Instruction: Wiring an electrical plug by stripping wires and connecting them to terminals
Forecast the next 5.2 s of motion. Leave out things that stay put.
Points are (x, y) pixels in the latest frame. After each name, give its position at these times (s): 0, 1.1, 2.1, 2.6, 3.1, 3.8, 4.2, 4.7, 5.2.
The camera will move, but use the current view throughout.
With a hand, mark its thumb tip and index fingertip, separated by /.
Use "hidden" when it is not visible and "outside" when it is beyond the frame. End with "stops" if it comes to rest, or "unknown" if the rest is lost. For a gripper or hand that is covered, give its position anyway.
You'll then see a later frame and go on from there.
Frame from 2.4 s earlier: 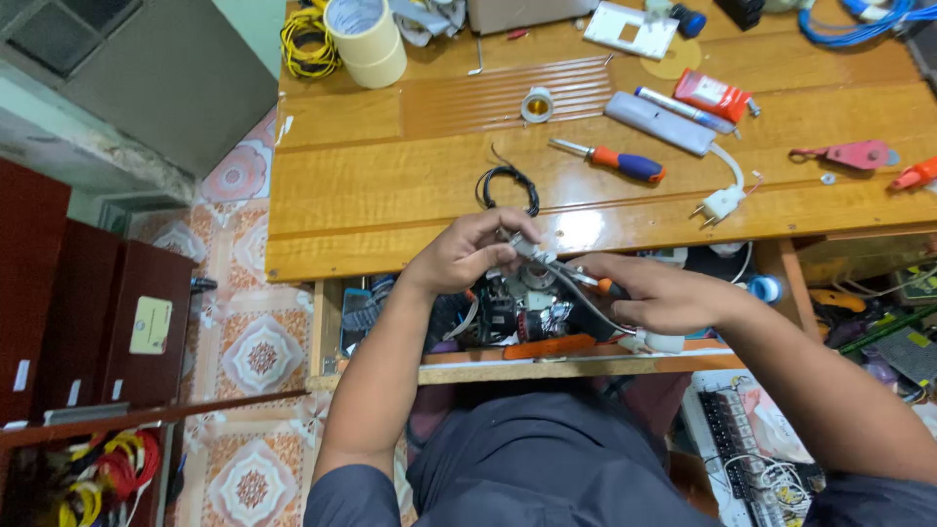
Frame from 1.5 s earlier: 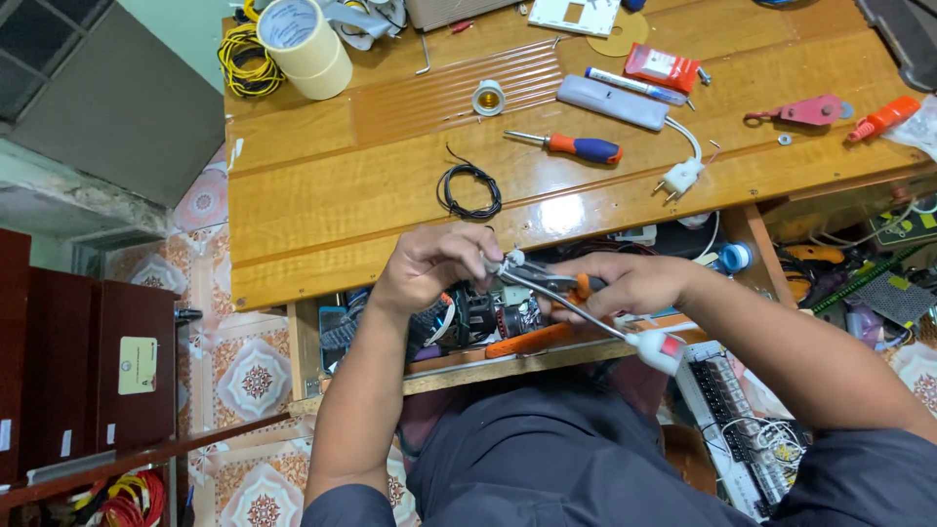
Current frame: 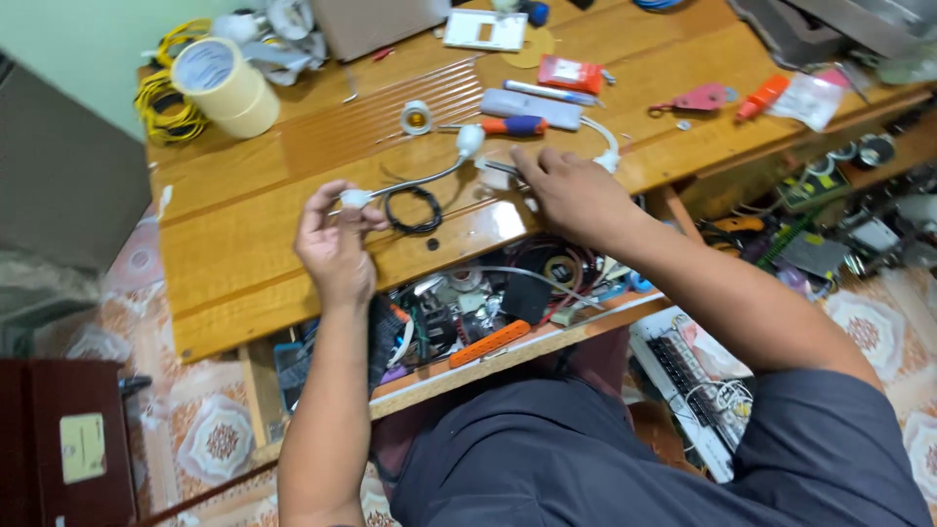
orange-handled pliers: (524, 176) (477, 169) (424, 173) (389, 193) (453, 137) (472, 139) (452, 192) (447, 201) (473, 215)
small white two-pin plug: (353, 201) (388, 210) (397, 209) (397, 216) (400, 216) (389, 212) (390, 214) (390, 214) (392, 228)
gooseneck lamp holder with red switch: (436, 174) (474, 207) (454, 216) (524, 186) (479, 205) (483, 212) (461, 209) (432, 208) (469, 236)
left hand: (350, 201)/(338, 185) (383, 214)/(387, 195) (403, 204)/(408, 197) (392, 202)/(404, 200) (394, 204)/(393, 194) (385, 207)/(389, 191) (387, 212)/(387, 193) (386, 213)/(386, 194) (392, 230)/(398, 207)
right hand: (536, 200)/(521, 154) (512, 182)/(467, 145) (428, 205)/(407, 172) (399, 212)/(367, 183) (467, 171)/(443, 126) (497, 166)/(470, 124) (476, 193)/(457, 175) (466, 198)/(450, 184) (486, 225)/(471, 210)

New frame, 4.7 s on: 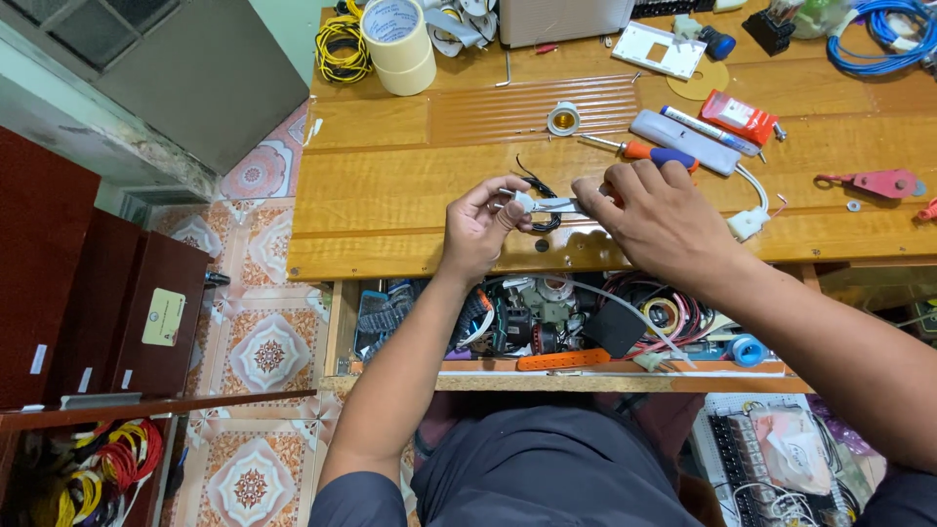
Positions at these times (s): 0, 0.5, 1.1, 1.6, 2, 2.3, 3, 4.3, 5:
orange-handled pliers: (583, 206) (602, 228) (610, 225) (641, 172) (597, 219) (588, 224) (581, 219) (575, 231) (563, 227)
small white two-pin plug: (521, 202) (525, 216) (514, 206) (514, 193) (519, 209) (517, 212) (530, 216) (529, 217) (514, 220)
gooseneck lamp holder with red switch: (564, 209) (599, 248) (628, 271) (615, 258) (616, 282) (615, 280) (619, 274) (613, 286) (578, 294)
left hand: (520, 201)/(523, 182) (527, 219)/(537, 198) (502, 210)/(520, 183) (509, 196)/(517, 173) (508, 211)/(519, 188) (506, 215)/(514, 193) (519, 221)/(528, 198) (524, 214)/(536, 187) (501, 192)/(521, 218)
right hand: (604, 210)/(592, 191) (613, 243)/(601, 223) (612, 242)/(589, 225) (656, 214)/(648, 158) (613, 243)/(585, 200) (597, 246)/(576, 203) (601, 238)/(578, 197) (593, 250)/(580, 220) (571, 242)/(558, 206)

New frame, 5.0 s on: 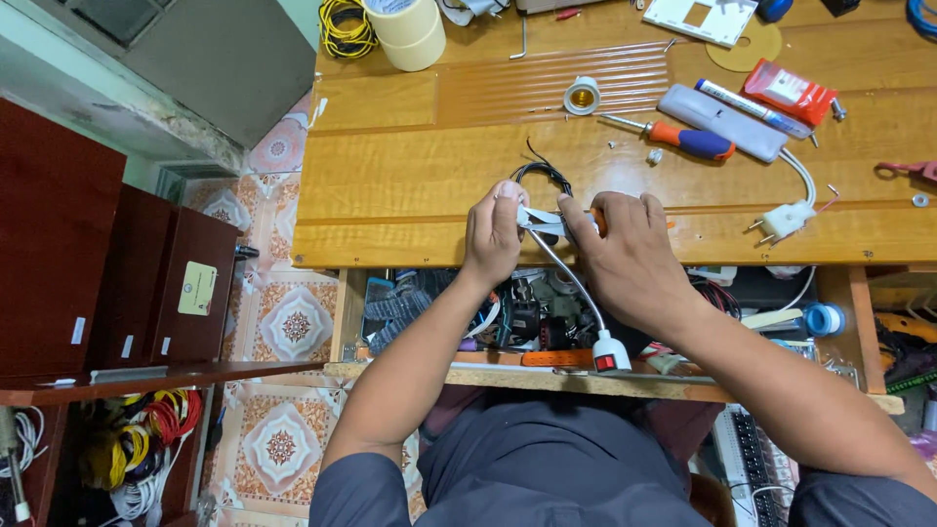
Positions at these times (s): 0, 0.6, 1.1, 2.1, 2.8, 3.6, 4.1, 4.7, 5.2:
orange-handled pliers: (571, 224) (567, 223) (567, 232) (575, 221) (581, 259) (615, 217) (635, 200) (705, 169) (659, 202)
small white two-pin plug: (520, 214) (520, 212) (517, 207) (524, 205) (521, 222) (517, 210) (547, 169) (569, 113) (587, 177)
gooseneck lamp holder with red switch: (586, 296) (592, 293) (580, 295) (573, 295) (564, 322) (594, 282) (615, 266) (649, 183) (652, 267)
left hand: (505, 184)/(528, 210) (502, 184)/(525, 215) (494, 184)/(524, 216) (505, 185)/(526, 218) (502, 195)/(530, 223) (492, 192)/(523, 208) (525, 140)/(565, 171) (553, 87)/(580, 112) (569, 168)/(605, 154)
right hand: (580, 240)/(566, 201) (576, 240)/(567, 206) (578, 256)/(567, 223) (582, 235)/(574, 205) (559, 269)/(565, 258) (617, 243)/(597, 191) (643, 226)/(632, 175) (705, 195)/(703, 131) (664, 225)/(655, 167)

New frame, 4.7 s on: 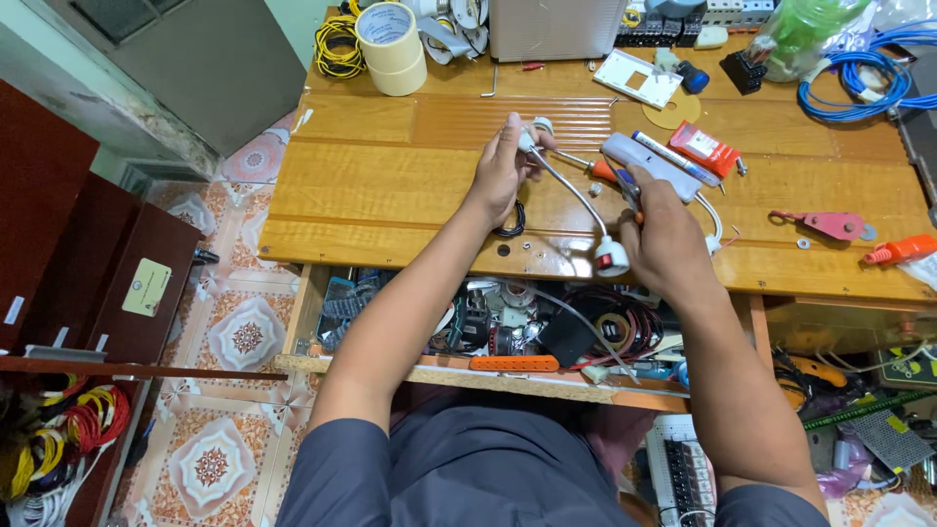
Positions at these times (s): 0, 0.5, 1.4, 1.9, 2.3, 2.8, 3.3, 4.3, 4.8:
orange-handled pliers: (632, 198) (594, 221) (577, 228) (577, 235) (579, 237) (566, 227) (543, 227) (545, 238) (547, 237)
small white two-pin plug: (524, 141) (534, 191) (529, 214) (525, 214) (525, 212) (517, 211) (496, 209) (494, 194) (485, 193)
gooseneck lamp holder with red switch: (589, 206) (584, 273) (596, 281) (596, 288) (595, 285) (576, 274) (551, 281) (518, 271) (514, 273)
left hand: (512, 117)/(534, 141) (518, 180)/(551, 175) (533, 220)/(541, 198) (529, 210)/(538, 201) (525, 209)/(536, 202) (519, 199)/(520, 197) (482, 191)/(495, 195) (477, 172)/(495, 186) (466, 168)/(487, 175)
right hand: (632, 219)/(631, 166) (599, 242)/(591, 190) (583, 237)/(582, 197) (572, 247)/(582, 229) (568, 249)/(579, 235) (576, 240)/(578, 212) (563, 255)/(560, 228) (543, 270)/(541, 255) (538, 271)/(530, 250)

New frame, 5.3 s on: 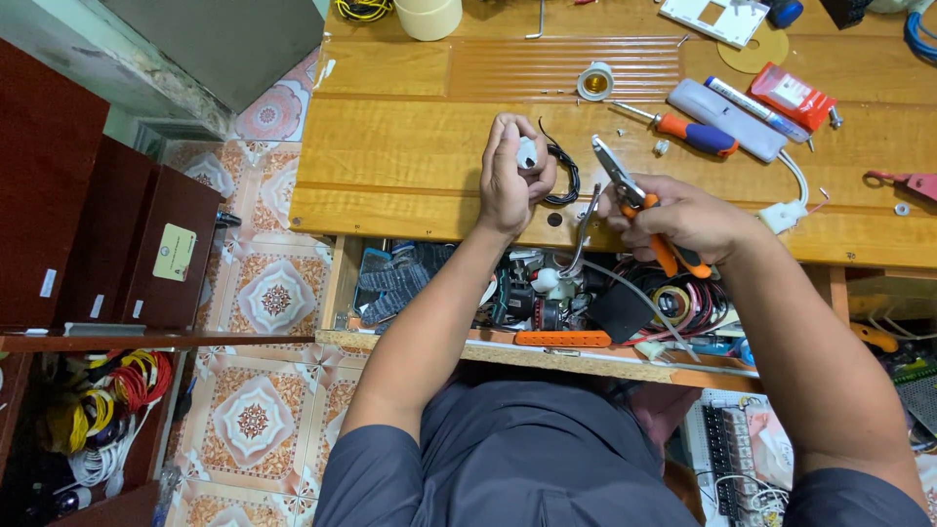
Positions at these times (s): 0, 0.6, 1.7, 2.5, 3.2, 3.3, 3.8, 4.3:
orange-handled pliers: (641, 205) (674, 208) (667, 223) (679, 208) (708, 187) (717, 184) (653, 218) (652, 223)
small white two-pin plug: (526, 154) (532, 157) (513, 137) (517, 127) stops
gooseneck lamp holder with red switch: (577, 250) (595, 262) (602, 263) (598, 249) (609, 240) (606, 236) (604, 137) (604, 103)
left hand: (510, 124)/(532, 132) (510, 131)/(559, 135) (528, 132)/(514, 124) (624, 240)/(627, 213) (624, 230)/(639, 224) (619, 224)/(634, 219) (662, 139)/(654, 106) (644, 116)/(634, 124)
right hand: (624, 239)/(601, 206) (659, 230)/(621, 201) (633, 246)/(629, 236) (642, 239)/(638, 217) (670, 197)/(663, 175) (678, 205)/(674, 166) (644, 259)/(604, 204) (655, 255)/(598, 204)

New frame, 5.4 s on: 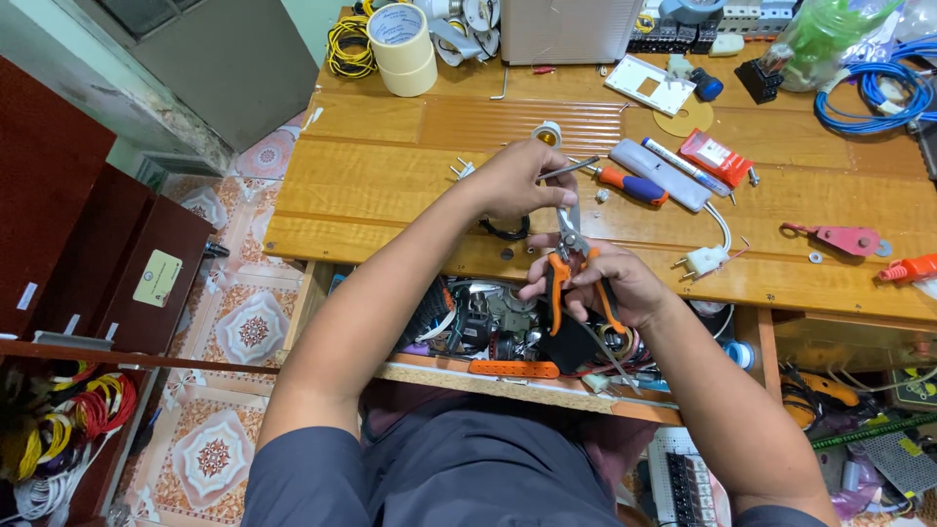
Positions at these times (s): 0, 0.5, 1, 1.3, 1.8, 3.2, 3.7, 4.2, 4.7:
orange-handled pliers: (572, 256) (582, 234) (600, 235) (596, 239) (589, 246) (588, 238) (571, 266) (583, 262) (586, 254)
gooseneck lamp holder with red switch: (548, 176) (512, 122) (460, 176) (437, 184) (432, 197) (428, 256) (424, 242) (420, 233) (411, 230)
left hand: (573, 204)/(571, 196) (551, 118)/(546, 128) (553, 205)/(565, 193) (545, 209)/(558, 197) (544, 209)/(554, 195) (540, 209)/(549, 197) (537, 216)/(543, 203) (534, 218)/(540, 212) (523, 213)/(536, 215)
right hand: (582, 282)/(531, 240) (585, 283)/(545, 225) (605, 251)/(591, 187) (605, 254)/(591, 195) (593, 264)/(578, 205) (592, 253)/(590, 194) (556, 288)/(540, 248) (573, 280)/(564, 226) (592, 274)/(577, 219)

